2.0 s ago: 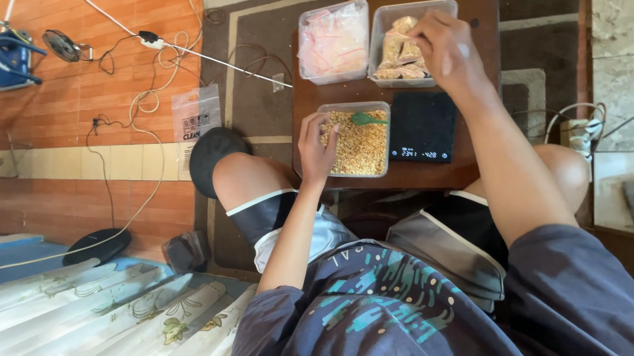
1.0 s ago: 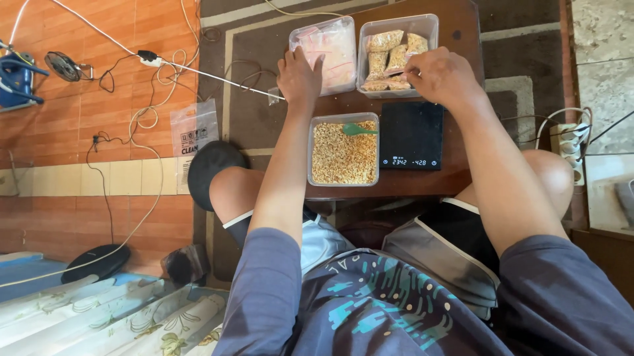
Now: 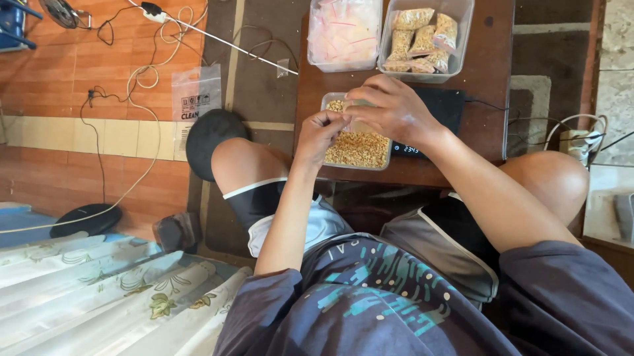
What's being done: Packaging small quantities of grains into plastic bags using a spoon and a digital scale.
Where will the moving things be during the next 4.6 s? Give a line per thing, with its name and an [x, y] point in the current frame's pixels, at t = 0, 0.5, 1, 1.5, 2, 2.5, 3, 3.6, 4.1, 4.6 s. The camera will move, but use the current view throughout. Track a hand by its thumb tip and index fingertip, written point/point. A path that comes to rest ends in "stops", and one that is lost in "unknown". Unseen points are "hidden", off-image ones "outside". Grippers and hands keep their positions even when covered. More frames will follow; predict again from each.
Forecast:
small clear zip bag: [349, 119] [349, 119] [352, 125] [351, 136] [347, 133] [349, 127] stops
left hand: [349, 119]/[346, 121] [346, 113]/[347, 123] [346, 121]/[358, 128] [359, 135]/[361, 132] [359, 132]/[357, 126] [362, 136]/[354, 113] [363, 138]/[354, 117] stops
right hand: [355, 115]/[348, 110] [349, 129]/[355, 125] [353, 123]/[356, 123] [355, 151]/[364, 143] [356, 149]/[357, 137] [376, 120]/[378, 108] [382, 100]/[385, 99] [367, 119]/[363, 118] [370, 106]/[368, 111] [380, 100]/[381, 109]

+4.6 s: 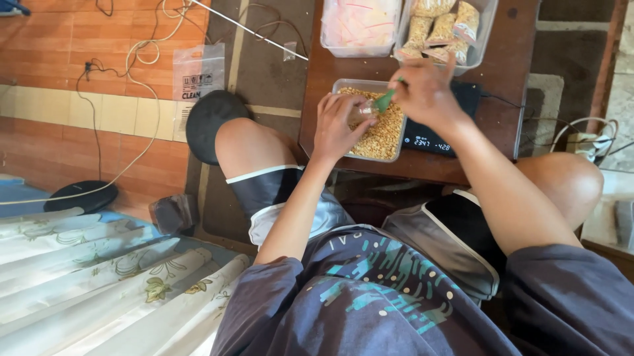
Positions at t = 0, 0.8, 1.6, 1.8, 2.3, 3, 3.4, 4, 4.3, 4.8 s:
right hand: [394, 85]/[394, 95] [406, 78]/[400, 83] [404, 76]/[397, 83] [389, 86]/[383, 92] [401, 87]/[393, 92] [382, 97]/[377, 102] [385, 84]/[380, 91] [407, 65]/[401, 74] [394, 70]/[390, 76] [406, 67]/[400, 76]

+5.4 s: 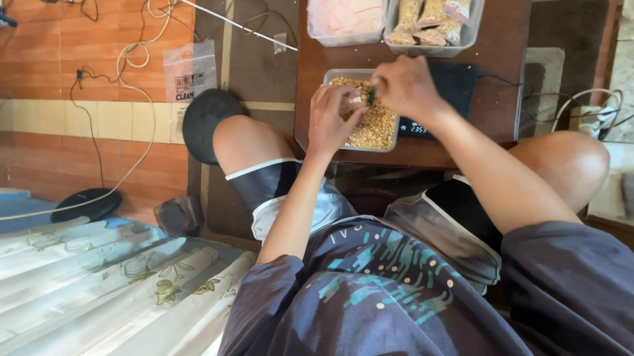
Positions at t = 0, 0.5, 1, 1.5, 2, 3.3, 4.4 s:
green plastic spoon: [371, 96] [383, 73] [383, 79] [370, 100] [362, 92] [371, 96] [366, 91]
right hand: [378, 79]/[370, 90] [393, 53]/[387, 57] [399, 55]/[390, 65] [371, 96]/[370, 94] [369, 79]/[366, 88] [374, 87]/[377, 89] [375, 77]/[371, 87]

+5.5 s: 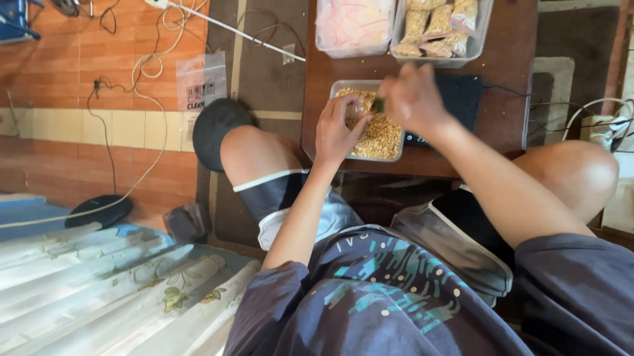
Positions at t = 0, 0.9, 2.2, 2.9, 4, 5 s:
right hand: [392, 100]/[383, 101] [386, 109]/[382, 112] [384, 75]/[381, 83] [385, 88]/[379, 97] [382, 81]/[379, 85] [378, 97]/[372, 96]

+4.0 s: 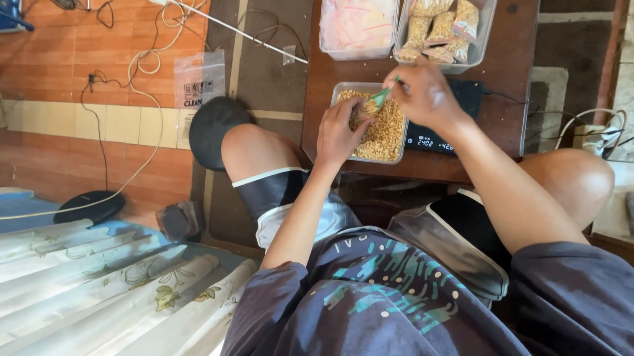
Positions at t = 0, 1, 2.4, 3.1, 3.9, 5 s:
green plastic spoon: [380, 97] [372, 106] hidden [382, 96] [368, 106] [385, 100]
right hand: [387, 83]/[383, 87] [382, 98]/[375, 98] [387, 112]/[386, 123] [393, 76]/[387, 78] [378, 101]/[367, 97] [390, 89]/[389, 92]

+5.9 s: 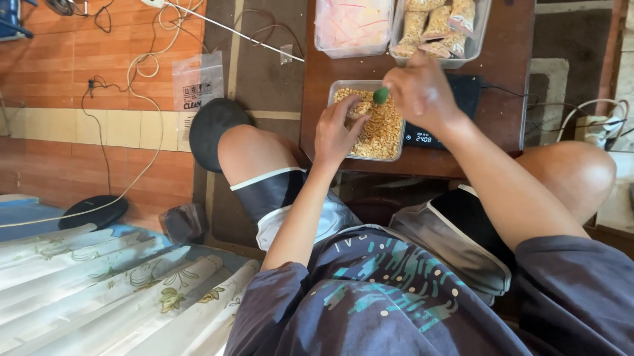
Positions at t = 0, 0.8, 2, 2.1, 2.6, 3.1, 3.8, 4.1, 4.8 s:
green plastic spoon: [381, 95] [385, 86] [362, 100] [359, 101] [362, 101] [362, 98] [380, 105] stops
small clear zip bag: [359, 110] [360, 107] [357, 111] [357, 111] [357, 112] [357, 111] [358, 118] [363, 121] [361, 125]
left hand: [370, 118]/[360, 97] [370, 116]/[358, 92] [366, 117]/[356, 85] [368, 116]/[359, 83] [368, 117]/[359, 87] [366, 117]/[356, 88] [351, 112]/[357, 79] [359, 115]/[364, 109] [351, 114]/[354, 117]
right hand: [388, 88]/[390, 89] [395, 74]/[392, 74] [383, 84]/[375, 94] [378, 88]/[373, 97] [375, 87]/[372, 98] [378, 87]/[371, 93] [361, 111]/[356, 101] [369, 110]/[372, 111] [361, 112]/[365, 114]

